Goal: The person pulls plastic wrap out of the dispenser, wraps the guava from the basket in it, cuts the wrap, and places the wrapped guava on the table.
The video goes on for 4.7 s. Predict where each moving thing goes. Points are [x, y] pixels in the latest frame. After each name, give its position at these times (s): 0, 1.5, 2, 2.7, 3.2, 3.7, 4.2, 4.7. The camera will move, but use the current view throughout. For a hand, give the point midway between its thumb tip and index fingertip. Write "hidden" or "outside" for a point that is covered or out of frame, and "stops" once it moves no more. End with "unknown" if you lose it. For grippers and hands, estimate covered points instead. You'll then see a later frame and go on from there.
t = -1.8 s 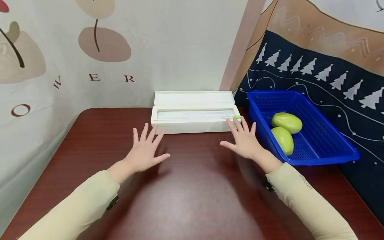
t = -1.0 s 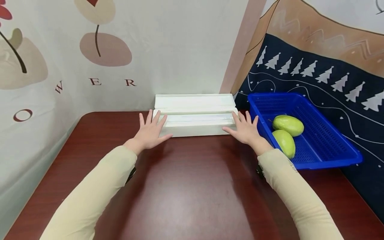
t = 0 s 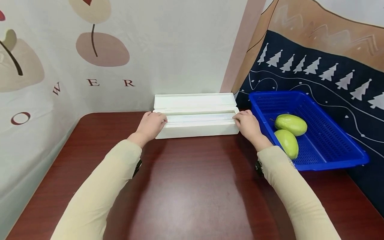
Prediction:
clear plastic wrap sheet: [200, 119] [201, 116] [199, 115] [198, 114] [199, 114] [198, 111] [198, 106] [198, 102]
left hand: [160, 122] [161, 118] [158, 116] [159, 112] [158, 108] [153, 102] [149, 95] [146, 84]
right hand: [229, 118] [229, 111] [228, 108] [227, 107] [230, 104] [232, 98] [238, 91] [243, 79]

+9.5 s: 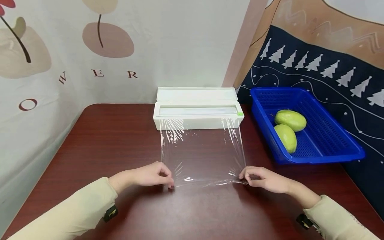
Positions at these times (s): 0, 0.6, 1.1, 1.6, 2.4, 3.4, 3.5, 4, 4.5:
green guava: [285, 139] [285, 139] [285, 139] [285, 139] [284, 137] [285, 133] [286, 131] [292, 115] [277, 112]
left hand: [166, 186] [168, 163] [172, 162] [171, 167] [170, 167] unknown
right hand: [245, 185] [242, 193] [243, 196] [249, 182] [291, 129] [282, 129] [285, 126] [292, 111] [278, 107]

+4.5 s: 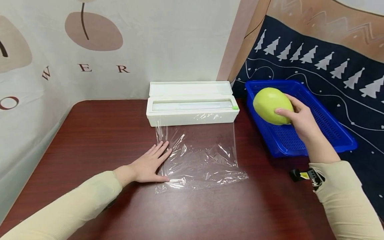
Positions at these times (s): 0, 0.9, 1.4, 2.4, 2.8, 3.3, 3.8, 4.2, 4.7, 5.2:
clear plastic wrap sheet: [197, 155] [197, 155] [197, 155] [197, 155] [197, 155] [196, 155] [197, 155] [196, 153] [196, 151] [196, 147]
green guava: [273, 106] [213, 130] [197, 147] stops
right hand: [274, 101] [211, 126] [193, 143] [208, 140] [226, 159] [233, 183] [234, 185] [236, 179] [240, 175] [242, 165]

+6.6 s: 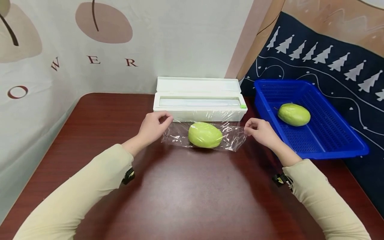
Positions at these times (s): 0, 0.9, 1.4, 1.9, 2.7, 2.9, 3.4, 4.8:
green guava: [205, 135] [205, 133] [205, 136] [205, 135] [204, 133] [204, 133] [204, 131] [203, 128]
left hand: [167, 119] [166, 121] [166, 122] [161, 113] [194, 136] [193, 135] [193, 133] [191, 127]
right hand: [241, 130] [235, 130] [222, 129] [212, 137] [209, 134] [209, 134] [207, 132] [208, 128]

